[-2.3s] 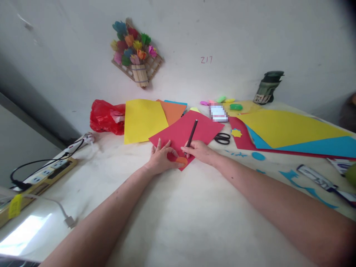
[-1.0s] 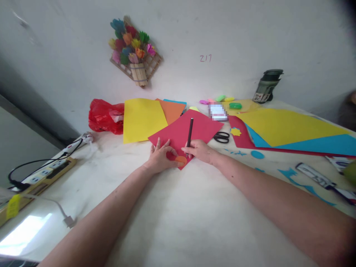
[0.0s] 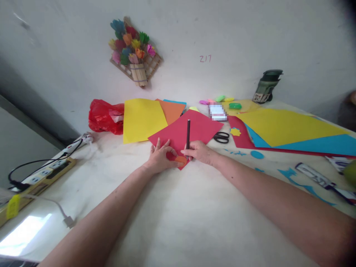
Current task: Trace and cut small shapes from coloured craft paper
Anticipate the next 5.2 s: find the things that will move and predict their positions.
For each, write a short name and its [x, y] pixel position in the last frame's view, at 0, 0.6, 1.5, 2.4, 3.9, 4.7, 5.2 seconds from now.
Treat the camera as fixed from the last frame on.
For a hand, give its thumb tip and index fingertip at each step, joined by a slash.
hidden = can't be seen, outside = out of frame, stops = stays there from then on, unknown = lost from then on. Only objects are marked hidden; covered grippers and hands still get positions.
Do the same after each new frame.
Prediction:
right hand: [182, 152]/[185, 156] [182, 153]/[184, 156] [181, 156]/[184, 158] [179, 159]/[183, 161] [182, 156]/[185, 158] [180, 153]/[181, 157] [179, 154]/[181, 158]

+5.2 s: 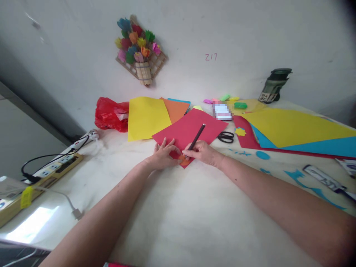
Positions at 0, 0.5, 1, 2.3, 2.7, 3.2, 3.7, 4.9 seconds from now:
right hand: [184, 152]/[185, 156] [181, 158]/[183, 160] [180, 158]/[182, 160] [181, 158]/[182, 161] [181, 159]/[184, 160] [182, 157]/[186, 159] [184, 147]/[185, 151] [178, 154]/[178, 154]

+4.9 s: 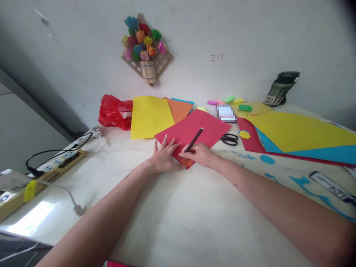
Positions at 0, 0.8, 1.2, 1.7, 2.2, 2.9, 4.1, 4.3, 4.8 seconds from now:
left hand: [184, 167]/[181, 145] [176, 153]/[177, 140] unknown

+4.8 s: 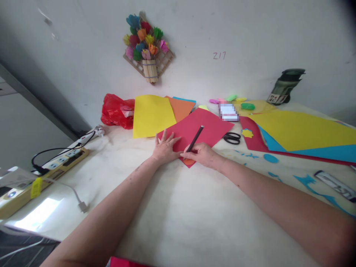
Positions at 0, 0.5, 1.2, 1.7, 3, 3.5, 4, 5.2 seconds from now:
left hand: [181, 153]/[180, 137] [181, 152]/[180, 138] [182, 152]/[180, 138] [183, 153]/[181, 138] [185, 161]/[184, 142] unknown

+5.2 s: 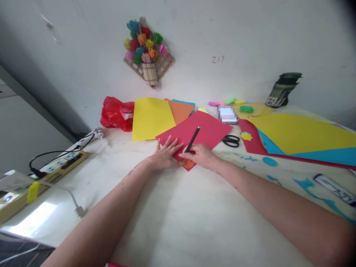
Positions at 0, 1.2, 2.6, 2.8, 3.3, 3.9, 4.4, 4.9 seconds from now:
right hand: [181, 155]/[183, 156] [181, 153]/[183, 153] [183, 151]/[184, 153] [183, 151]/[185, 154] [184, 151]/[182, 151] [184, 151]/[184, 151] [185, 150]/[185, 150] [187, 149]/[187, 150]

